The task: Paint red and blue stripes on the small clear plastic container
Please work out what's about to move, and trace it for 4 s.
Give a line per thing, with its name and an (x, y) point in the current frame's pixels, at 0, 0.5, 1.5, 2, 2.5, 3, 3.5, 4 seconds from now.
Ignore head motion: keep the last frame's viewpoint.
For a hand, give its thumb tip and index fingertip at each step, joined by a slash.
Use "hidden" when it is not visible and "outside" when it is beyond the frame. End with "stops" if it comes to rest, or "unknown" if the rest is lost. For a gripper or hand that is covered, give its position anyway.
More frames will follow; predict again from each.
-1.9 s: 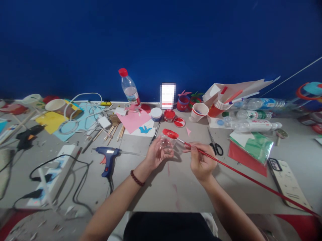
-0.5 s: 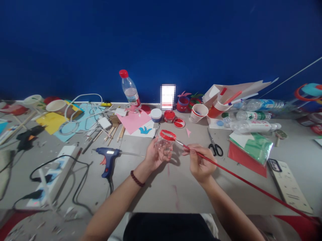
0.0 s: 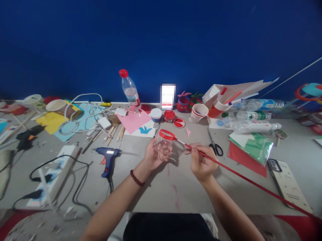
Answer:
small clear plastic container with red painted rim: (165, 143) (166, 142) (168, 138) (170, 139) (170, 139) (170, 139) (165, 134) (164, 133)
long red paintbrush: (242, 177) (243, 178) (242, 174) (244, 175) (243, 175) (242, 176) (244, 175) (242, 169)
left hand: (158, 135)/(169, 142) (158, 134)/(167, 139) (164, 138)/(169, 140) (165, 139)/(169, 141) (164, 139)/(167, 140) (165, 139)/(168, 140) (160, 134)/(166, 138) (161, 136)/(163, 135)
right hand: (193, 149)/(191, 151) (197, 150)/(196, 150) (198, 148)/(197, 148) (195, 147)/(194, 147) (198, 147)/(196, 148) (193, 147)/(193, 146) (198, 146)/(197, 146) (199, 147)/(197, 148)

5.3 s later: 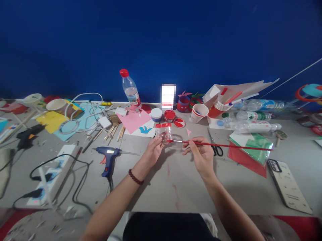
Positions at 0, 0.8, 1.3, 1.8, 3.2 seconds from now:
small clear plastic container with red painted rim: (164, 133) (171, 138) (169, 137) (167, 144) (172, 145)
long red paintbrush: (220, 145) (194, 158) (194, 157) (191, 159) (198, 162)
left hand: (162, 137)/(166, 134) (168, 142)/(172, 138) (171, 145)/(161, 135) (171, 145)/(160, 130) (176, 148)/(171, 139)
right hand: (191, 141)/(191, 142) (179, 153)/(189, 148) (177, 153)/(189, 147) (176, 153)/(186, 146) (184, 145)/(188, 142)

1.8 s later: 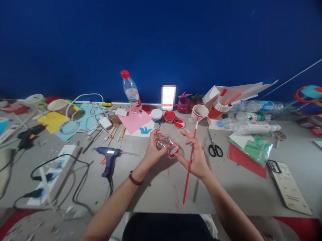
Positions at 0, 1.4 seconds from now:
long red paintbrush: (191, 159) (198, 162)
left hand: (171, 145)/(160, 131) (176, 149)/(171, 140)
right hand: (176, 154)/(186, 146) (184, 145)/(188, 143)

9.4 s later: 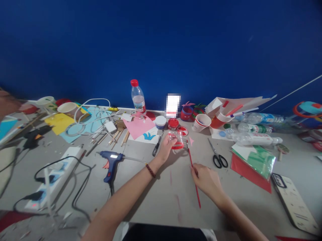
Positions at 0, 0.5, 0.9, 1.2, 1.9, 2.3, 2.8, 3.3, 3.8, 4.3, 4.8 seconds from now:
long red paintbrush: (194, 173) (191, 139) (192, 125) (207, 117) (203, 112) (191, 115) (190, 111) (189, 111) (189, 110) (190, 111) (192, 109)
right hand: (193, 168)/(195, 175) (185, 134)/(185, 136) (189, 126)/(188, 117) (200, 110)/(193, 106) (189, 114)/(185, 116) (184, 117)/(179, 118) (184, 116)/(179, 121) (183, 115)/(177, 117) (183, 115)/(178, 118) stops

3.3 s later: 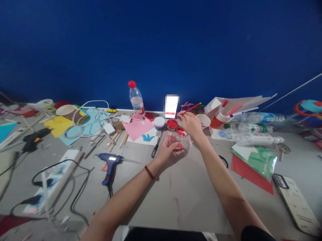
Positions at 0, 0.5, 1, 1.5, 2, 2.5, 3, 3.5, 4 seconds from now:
long red paintbrush: (188, 112) (188, 111) (189, 112) (191, 110) (187, 111) (189, 112) (196, 107) (212, 111) (220, 125)
right hand: (181, 116)/(175, 118) (182, 116)/(177, 119) (181, 115)/(176, 118) (182, 115)/(178, 117) (180, 117)/(176, 120) (181, 116)/(176, 118) (185, 113)/(182, 117) (195, 111)/(199, 113) (200, 125)/(201, 127)

